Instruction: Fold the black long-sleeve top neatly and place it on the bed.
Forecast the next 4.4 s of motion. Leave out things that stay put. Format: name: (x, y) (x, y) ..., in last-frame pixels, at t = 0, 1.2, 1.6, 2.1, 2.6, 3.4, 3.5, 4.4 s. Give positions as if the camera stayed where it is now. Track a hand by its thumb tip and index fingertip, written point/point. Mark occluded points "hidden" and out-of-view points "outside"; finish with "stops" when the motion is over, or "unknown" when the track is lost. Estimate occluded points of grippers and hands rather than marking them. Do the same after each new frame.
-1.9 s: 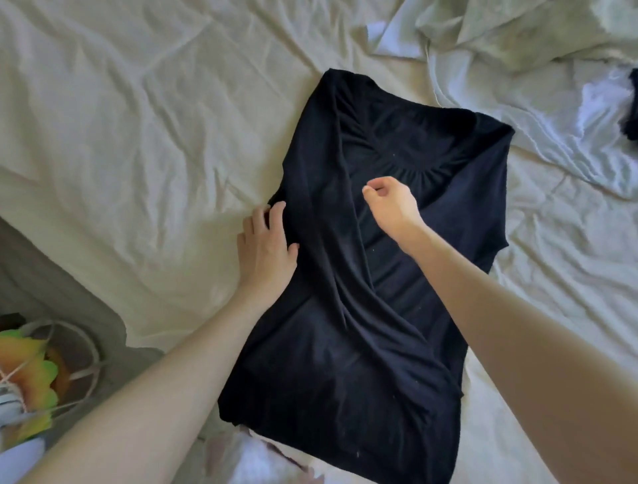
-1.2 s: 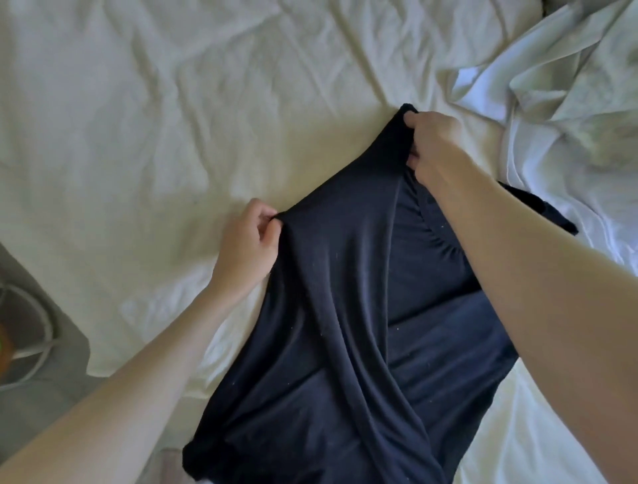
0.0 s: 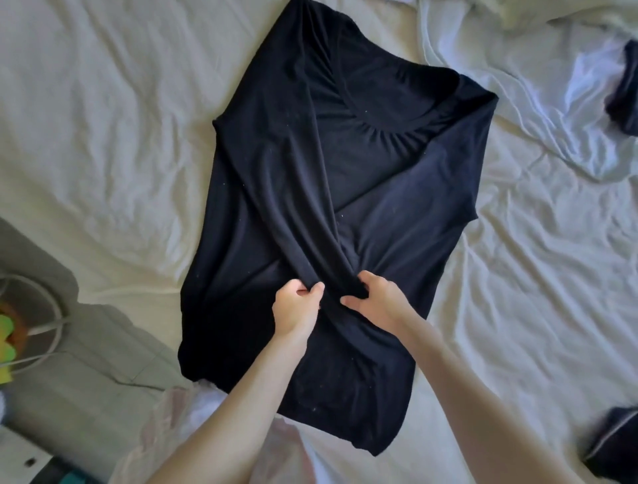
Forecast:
black long-sleeve top: (329, 225) (344, 247) (347, 257) (335, 245) (332, 248) (324, 280) (321, 288) outside
left hand: (318, 281)/(318, 291) (334, 347)/(332, 336) (343, 365)/(343, 359) (343, 382)/(348, 372) (191, 302)/(179, 284) (165, 392)/(169, 386) (158, 400)/(163, 391) outside
right hand: (341, 295)/(355, 294) (371, 360)/(379, 363) (394, 354)/(395, 361) (407, 363)/(409, 349) (348, 343)/(355, 312) (370, 427)/(372, 428) (369, 437)/(369, 435) outside

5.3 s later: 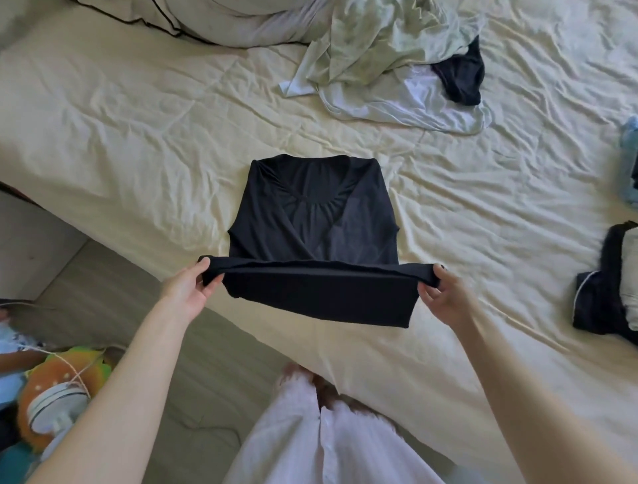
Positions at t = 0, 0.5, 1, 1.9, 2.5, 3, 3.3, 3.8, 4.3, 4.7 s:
black long-sleeve top: (317, 254) (314, 218) (313, 208) (314, 205) (316, 202) (355, 200) (358, 204) (361, 211) (361, 210) (357, 244)
left hand: (209, 260)/(207, 261) (234, 159)/(232, 158) (246, 167)/(241, 160) (234, 249)/(223, 257) (244, 233)/(242, 238) (389, 244)/(390, 239) (338, 262)/(336, 237) (315, 283)/(333, 259) (326, 262)/(337, 244) (325, 278)/(337, 265)
right hand: (431, 266)/(430, 269) (399, 159)/(397, 163) (376, 164)/(378, 162) (346, 269)/(347, 247) (318, 277)/(316, 257) (411, 236)/(393, 242) (385, 241)/(386, 247) (397, 272)/(400, 271) (393, 265)/(395, 266) (401, 285)/(411, 287)

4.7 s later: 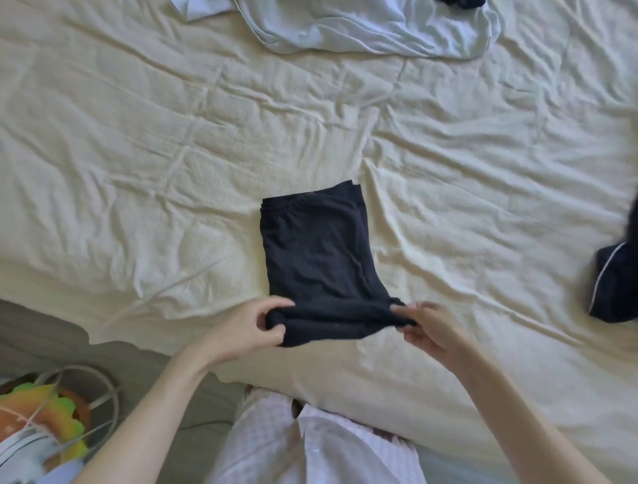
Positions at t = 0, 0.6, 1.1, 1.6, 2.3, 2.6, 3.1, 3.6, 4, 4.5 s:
black long-sleeve top: (324, 267) (315, 235) (325, 236) (321, 232) (370, 352) outside outside outside outside outside
left hand: (285, 327)/(298, 305) (268, 198)/(258, 178) (285, 194)/(289, 182) (270, 206)/(276, 210) (343, 394)/(342, 379) outside outside outside outside outside
right hand: (388, 312)/(402, 317) (352, 201)/(353, 187) (348, 190)/(350, 183) (351, 214)/(357, 219) (472, 425)/(460, 403) outside outside outside outside outside

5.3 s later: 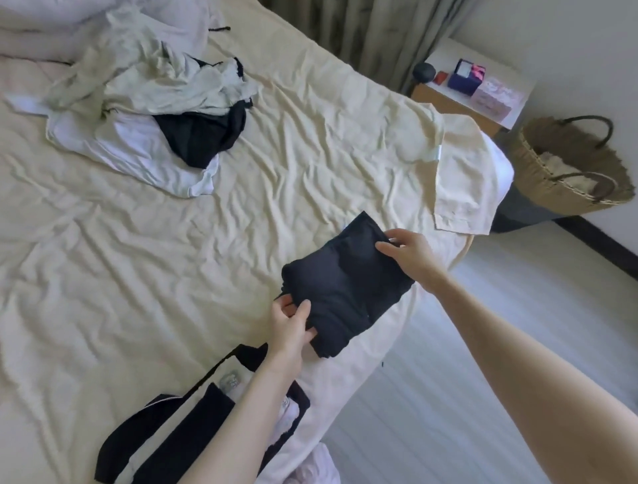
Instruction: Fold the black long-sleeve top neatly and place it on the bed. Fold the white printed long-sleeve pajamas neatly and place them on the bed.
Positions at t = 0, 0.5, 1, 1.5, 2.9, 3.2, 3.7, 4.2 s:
left hand: (307, 301)/(301, 295) (324, 315)/(319, 277) (135, 424)/(120, 382) outside unknown
right hand: (378, 243)/(374, 240) (351, 294)/(350, 270) (189, 399)/(180, 355) outside unknown

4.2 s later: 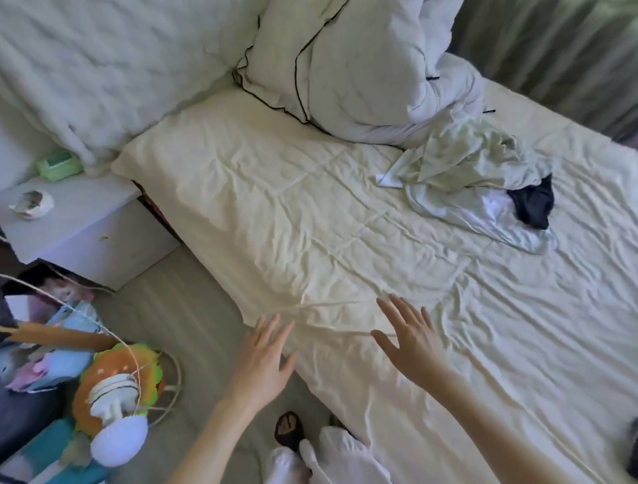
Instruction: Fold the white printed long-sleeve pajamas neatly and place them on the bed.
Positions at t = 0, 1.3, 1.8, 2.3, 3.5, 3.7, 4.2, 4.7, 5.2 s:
white printed pajama top: (469, 158) (471, 159) (479, 153) (472, 168) (342, 172) (362, 186) (400, 211) (380, 235) (403, 233)
left hand: (298, 347)/(291, 313) (373, 261)/(371, 225) (374, 242)/(371, 223) (448, 178)/(456, 164) outside (326, 71)/(306, 32) (375, 191)/(378, 197) (439, 88)/(412, 115) (458, 179)/(420, 130)
right hand: (371, 329)/(379, 294) (447, 189)/(446, 189) (456, 174)/(454, 181) (473, 139)/(465, 145) (409, 174)/(409, 188) (426, 65)/(421, 72) (492, 18)/(480, 26) (411, 156)/(412, 157) (467, 90)/(457, 128)

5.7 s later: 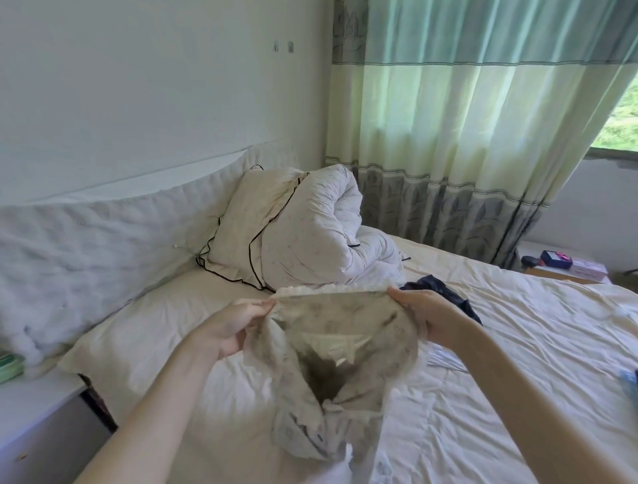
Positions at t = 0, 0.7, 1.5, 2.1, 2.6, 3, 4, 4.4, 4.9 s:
white printed pajama top: (331, 389) (313, 415) (311, 352) (320, 364) (331, 384) (337, 414) outside outside (345, 404)
left hand: (275, 303)/(286, 314) (270, 300)/(266, 307) (270, 243)/(266, 240) (268, 266)/(267, 271) (280, 271)/(279, 280) (273, 318)/(271, 333) (284, 437)/(276, 437) (317, 341)/(304, 338) (322, 321)/(313, 322)
right hand: (385, 290)/(378, 307) (358, 340)/(366, 344) (393, 237)/(383, 233) (381, 262)/(375, 265) (402, 304)/(396, 305) (387, 300)/(402, 313) (631, 480)/outside (464, 354)/(503, 381) (381, 329)/(396, 337)

